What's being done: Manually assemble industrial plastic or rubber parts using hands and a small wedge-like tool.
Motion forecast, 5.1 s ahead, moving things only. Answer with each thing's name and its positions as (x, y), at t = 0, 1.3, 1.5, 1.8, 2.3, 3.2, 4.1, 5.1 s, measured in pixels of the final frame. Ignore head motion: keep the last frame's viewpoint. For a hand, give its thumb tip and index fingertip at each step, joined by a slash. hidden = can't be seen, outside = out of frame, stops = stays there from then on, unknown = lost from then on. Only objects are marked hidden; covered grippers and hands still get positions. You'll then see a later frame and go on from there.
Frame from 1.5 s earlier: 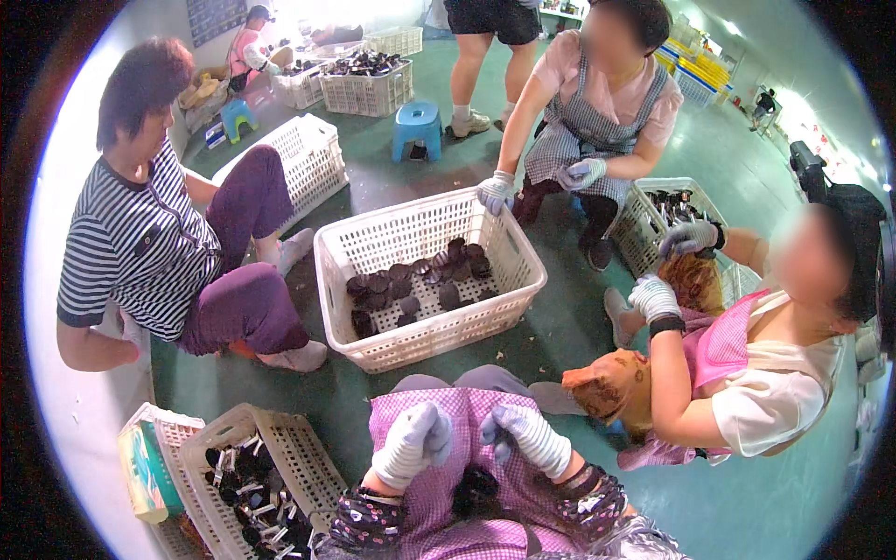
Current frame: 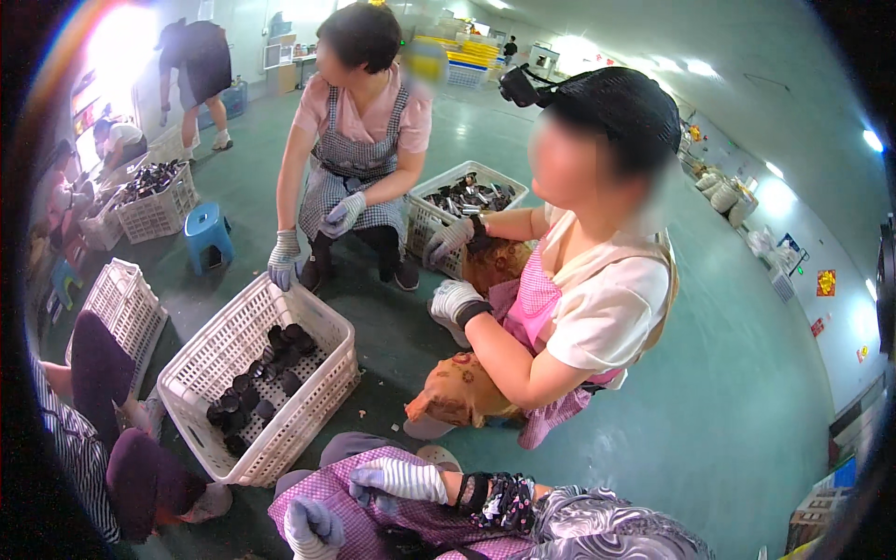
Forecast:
left hand: (289, 502)/(311, 518) (292, 499)/(313, 517) (303, 496)/(330, 516) (304, 498)/(330, 518) (305, 498)/(334, 519) (292, 493)/(308, 514) stops

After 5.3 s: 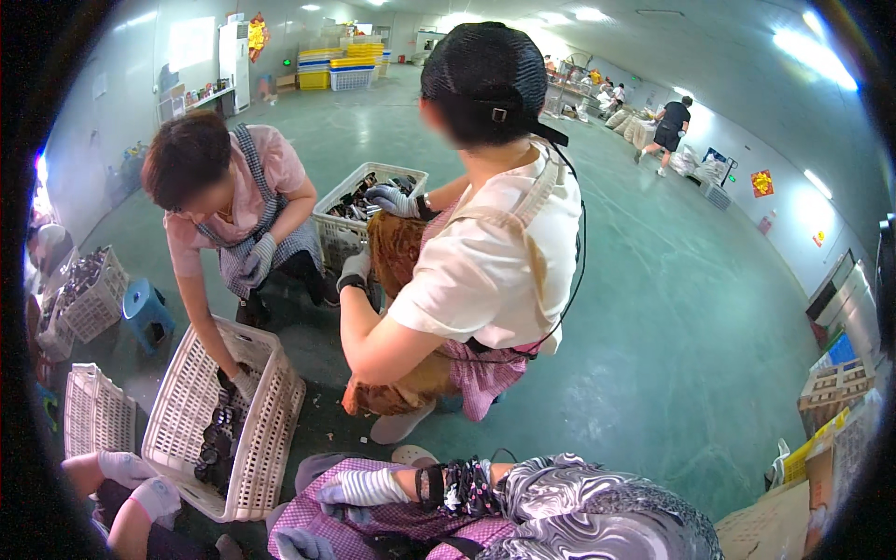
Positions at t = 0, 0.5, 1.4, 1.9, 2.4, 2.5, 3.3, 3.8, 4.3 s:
left hand: (283, 532)/(302, 542) (277, 531)/(301, 546) (282, 528)/(318, 541) (292, 526)/(326, 540) (285, 527)/(317, 541) (284, 528)/(316, 542) (275, 526)/(297, 541) stops

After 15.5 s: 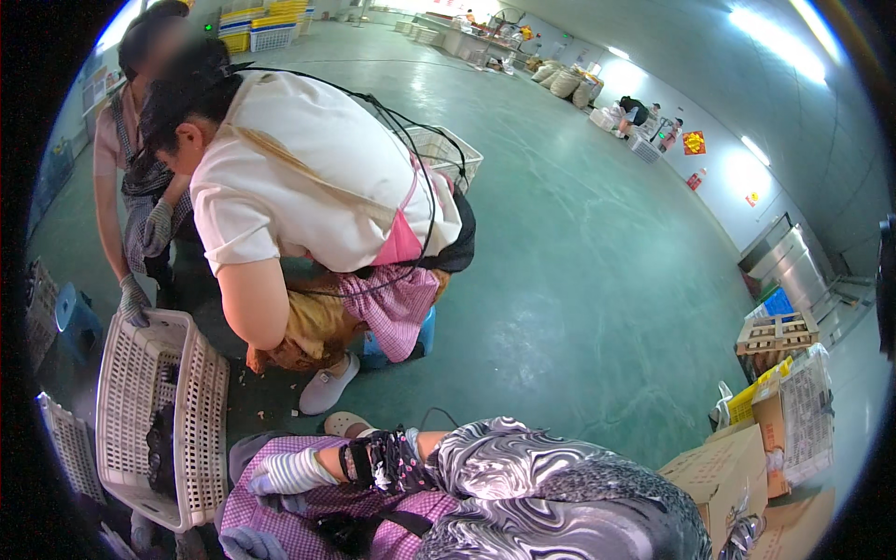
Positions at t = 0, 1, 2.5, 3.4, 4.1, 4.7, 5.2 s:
left hand: (225, 535)/(248, 543) (242, 541)/(253, 537) (243, 538)/(274, 544) (246, 538)/(273, 543) (236, 536)/(258, 543) (227, 538)/(253, 546) (225, 538)/(253, 544)

